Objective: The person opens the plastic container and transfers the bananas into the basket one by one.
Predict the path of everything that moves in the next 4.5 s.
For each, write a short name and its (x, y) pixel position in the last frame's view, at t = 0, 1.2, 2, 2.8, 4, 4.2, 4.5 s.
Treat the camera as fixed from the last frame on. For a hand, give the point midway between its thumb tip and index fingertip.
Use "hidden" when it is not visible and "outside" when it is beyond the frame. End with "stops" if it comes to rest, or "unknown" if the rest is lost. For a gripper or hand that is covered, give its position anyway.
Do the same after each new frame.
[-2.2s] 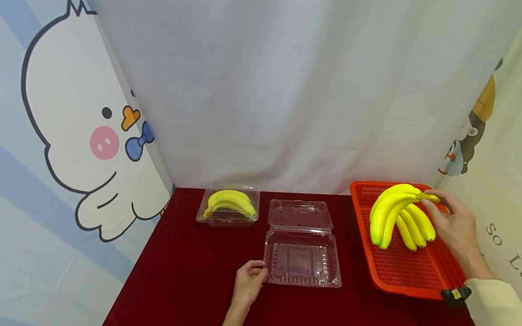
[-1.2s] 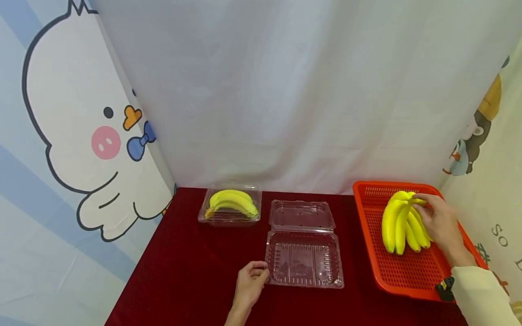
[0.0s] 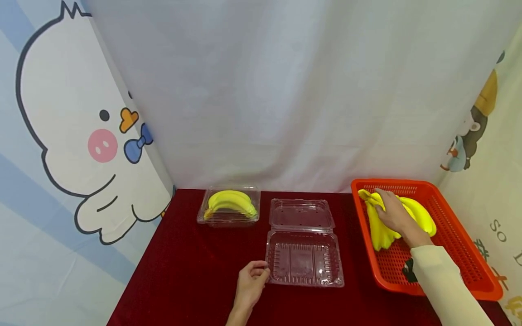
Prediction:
clear plastic clamshell container: (303, 244) (304, 244) (306, 241) (314, 236) (322, 230) stops
left hand: (265, 261) (265, 260) (268, 257) (277, 251) (286, 244) (285, 244) (278, 240)
right hand: (364, 196) (358, 211) (357, 233) (358, 238) stops

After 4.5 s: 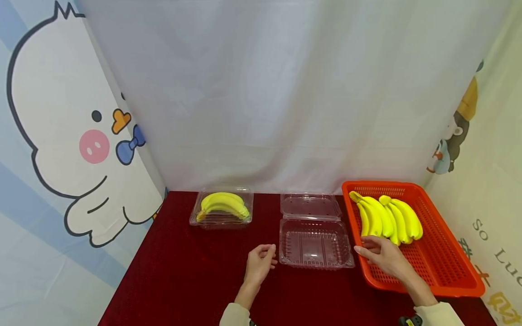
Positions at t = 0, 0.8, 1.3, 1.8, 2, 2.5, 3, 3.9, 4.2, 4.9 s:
left hand: (271, 241) (247, 229) (233, 225) (222, 221) (219, 221) (219, 220) (220, 220) (220, 219) (221, 220) (220, 226)

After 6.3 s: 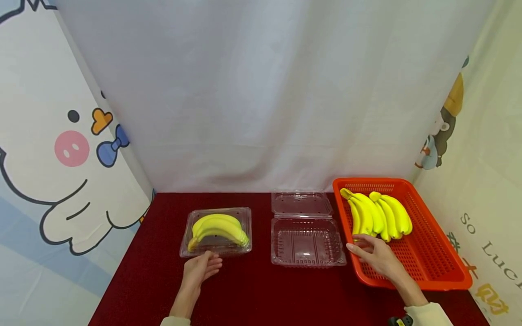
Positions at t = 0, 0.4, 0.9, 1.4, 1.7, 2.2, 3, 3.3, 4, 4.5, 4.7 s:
clear plastic clamshell container: (217, 233) (218, 239) (218, 248) (218, 258) (219, 262) stops
small bunch of yellow bananas: (218, 225) (218, 231) (219, 239) (219, 249) (220, 252) stops
left hand: (214, 249) (215, 256) (215, 265) (215, 276) (216, 282) (216, 286) (212, 288) (208, 287) (199, 285) (190, 286) (187, 285)
right hand: (342, 236) (342, 235) (342, 236) (342, 235) (342, 235) (341, 236) (334, 235) (327, 238) (305, 250) (291, 259) (285, 262)

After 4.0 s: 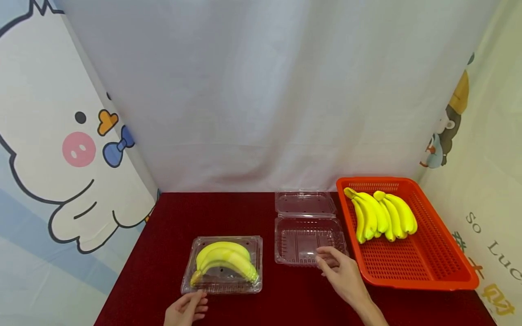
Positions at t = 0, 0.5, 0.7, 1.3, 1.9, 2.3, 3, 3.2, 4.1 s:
left hand: (204, 284) (195, 285) (192, 283) (181, 280) (182, 275) (183, 273) (187, 275) stops
right hand: (309, 249) (294, 259) (289, 261) (275, 269) (263, 271) (257, 271) (257, 273) (257, 274) (256, 279)

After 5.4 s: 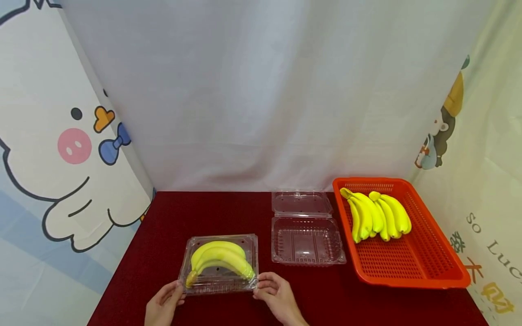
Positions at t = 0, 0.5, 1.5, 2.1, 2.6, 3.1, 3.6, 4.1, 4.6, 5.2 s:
right hand: (253, 278) (253, 277) (252, 274) (254, 275) (255, 269) (254, 265) (251, 255) (251, 240) (251, 228) (252, 213)

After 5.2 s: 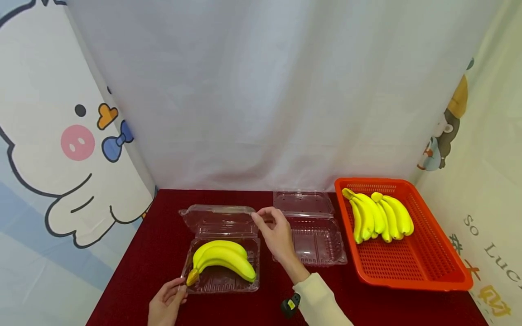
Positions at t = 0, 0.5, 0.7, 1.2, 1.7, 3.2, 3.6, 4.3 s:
right hand: (252, 212) (252, 201) (252, 197) (253, 192) (254, 198) (251, 216) (250, 217) (240, 222)

